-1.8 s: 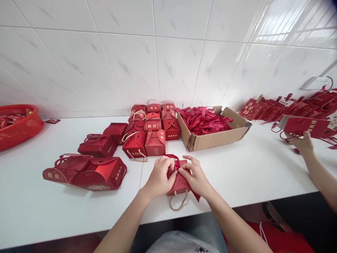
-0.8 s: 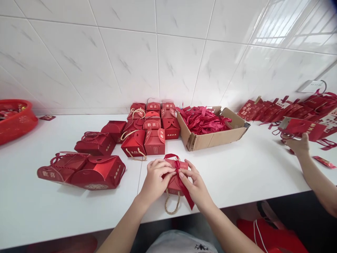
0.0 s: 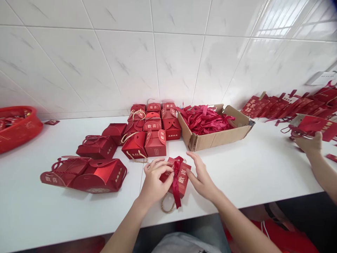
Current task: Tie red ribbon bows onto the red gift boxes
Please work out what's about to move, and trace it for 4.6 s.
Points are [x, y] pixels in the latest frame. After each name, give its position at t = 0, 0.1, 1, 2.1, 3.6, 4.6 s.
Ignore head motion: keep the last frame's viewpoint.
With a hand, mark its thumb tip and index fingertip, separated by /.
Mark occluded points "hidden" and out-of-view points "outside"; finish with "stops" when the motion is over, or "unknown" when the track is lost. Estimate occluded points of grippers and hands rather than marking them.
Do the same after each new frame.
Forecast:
left hand: [170, 172]/[174, 174] [170, 173]/[173, 175] [172, 168]/[172, 174] [170, 170]/[170, 172] [174, 172]/[171, 175] [172, 166]/[170, 171]
right hand: [188, 170]/[185, 153] [185, 167]/[179, 148] [174, 171]/[172, 171] [178, 172]/[175, 172] [178, 173]/[175, 170] [177, 176]/[175, 173]

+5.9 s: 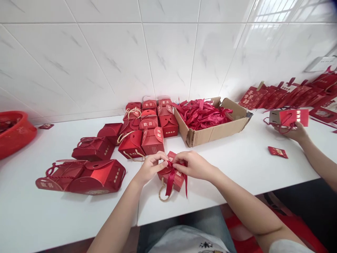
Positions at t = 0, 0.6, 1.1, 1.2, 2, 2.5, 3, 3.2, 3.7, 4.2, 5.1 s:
red gift box with tan rope handle: [173, 176] [176, 178] [177, 178] [177, 178] [176, 180] [178, 178] [179, 177] [179, 177] [177, 177] [178, 174] [280, 113]
red satin ribbon bow: [172, 167] [175, 171] [175, 170] [175, 170] [176, 173] [178, 171] [179, 169] [181, 168] [179, 170] [179, 168] [292, 108]
left hand: [169, 162]/[167, 166] [174, 163]/[163, 168] [173, 166]/[164, 171] [173, 166]/[165, 171] [173, 165]/[164, 173] [180, 173]/[179, 172] [180, 171]/[177, 173] [181, 171]/[179, 172] [178, 171]/[176, 172] [178, 168]/[176, 169] [168, 157]/[168, 148]
right hand: [175, 167]/[175, 168] [178, 168]/[177, 170] [178, 169]/[178, 169] [178, 171]/[178, 172] [179, 173]/[177, 172] [179, 170]/[180, 170] [182, 167]/[185, 164] [184, 166]/[187, 162] [182, 168]/[185, 170] [195, 160]/[188, 157] [239, 168]/[257, 161]

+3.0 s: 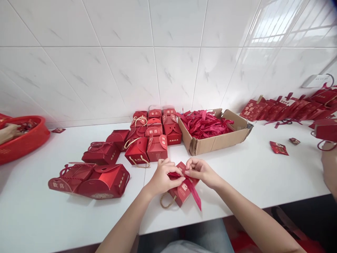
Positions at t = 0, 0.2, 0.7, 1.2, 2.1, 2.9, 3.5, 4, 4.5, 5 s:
red gift box with tan rope handle: [181, 187] [181, 187] [179, 186] [180, 183] [283, 125] stops
red satin ribbon bow: [183, 176] [184, 175] [182, 177] [182, 175] [294, 121] stops
red gift box with red cord handle: [106, 182] [106, 182] [106, 182] [106, 182] [106, 182] [106, 182] [110, 185] [142, 197] [162, 185] [162, 185]
left hand: [184, 178]/[181, 180] [185, 177]/[183, 178] [182, 178]/[180, 178] [182, 174]/[180, 175] [173, 163]/[173, 154] [120, 185]/[78, 182] [121, 190]/[101, 182] [135, 210]/[128, 188] [151, 215]/[151, 194] [151, 211]/[150, 195]
right hand: [186, 173]/[189, 170] [188, 172]/[191, 169] [186, 174]/[189, 176] [199, 167]/[192, 164] [242, 178]/[261, 172] [245, 179]/[250, 174] stops

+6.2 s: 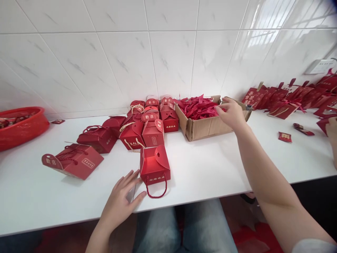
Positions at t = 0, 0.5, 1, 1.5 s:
red gift box with red cord handle: [155, 165] [155, 165] [155, 165] [164, 160]
red satin ribbon: hidden hidden [271, 89] [227, 118]

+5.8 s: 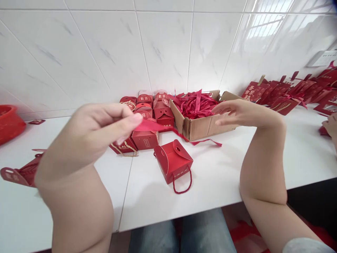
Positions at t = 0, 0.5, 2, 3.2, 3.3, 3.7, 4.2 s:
red satin ribbon: [172, 128] [188, 137] [209, 155] [210, 155] [210, 155] [203, 158] [195, 129]
right hand: [213, 124]/[212, 115] [181, 134]/[184, 137] [189, 146]/[191, 148] [189, 147]/[186, 151] [187, 146]/[184, 149] [179, 151]/[176, 145] [209, 100]/[204, 112]

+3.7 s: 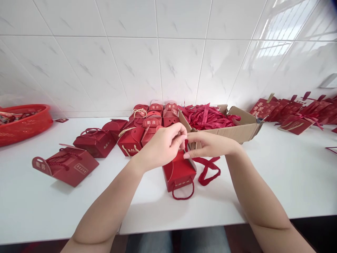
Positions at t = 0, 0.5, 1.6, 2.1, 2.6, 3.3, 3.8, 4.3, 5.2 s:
red satin ribbon: [207, 167] [202, 140] [201, 163] [202, 165] [200, 167] [160, 147] [163, 147] [180, 159] [193, 142]
left hand: [187, 136]/[186, 142] [175, 156]/[164, 156] unknown
right hand: [185, 158]/[182, 153] [215, 116]/[210, 126] [177, 151]/[186, 159] [175, 152]/[181, 162] [172, 152]/[175, 162] [203, 170]/[206, 184] [204, 168]/[203, 176] [223, 132]/[218, 138] [206, 98]/[199, 115]

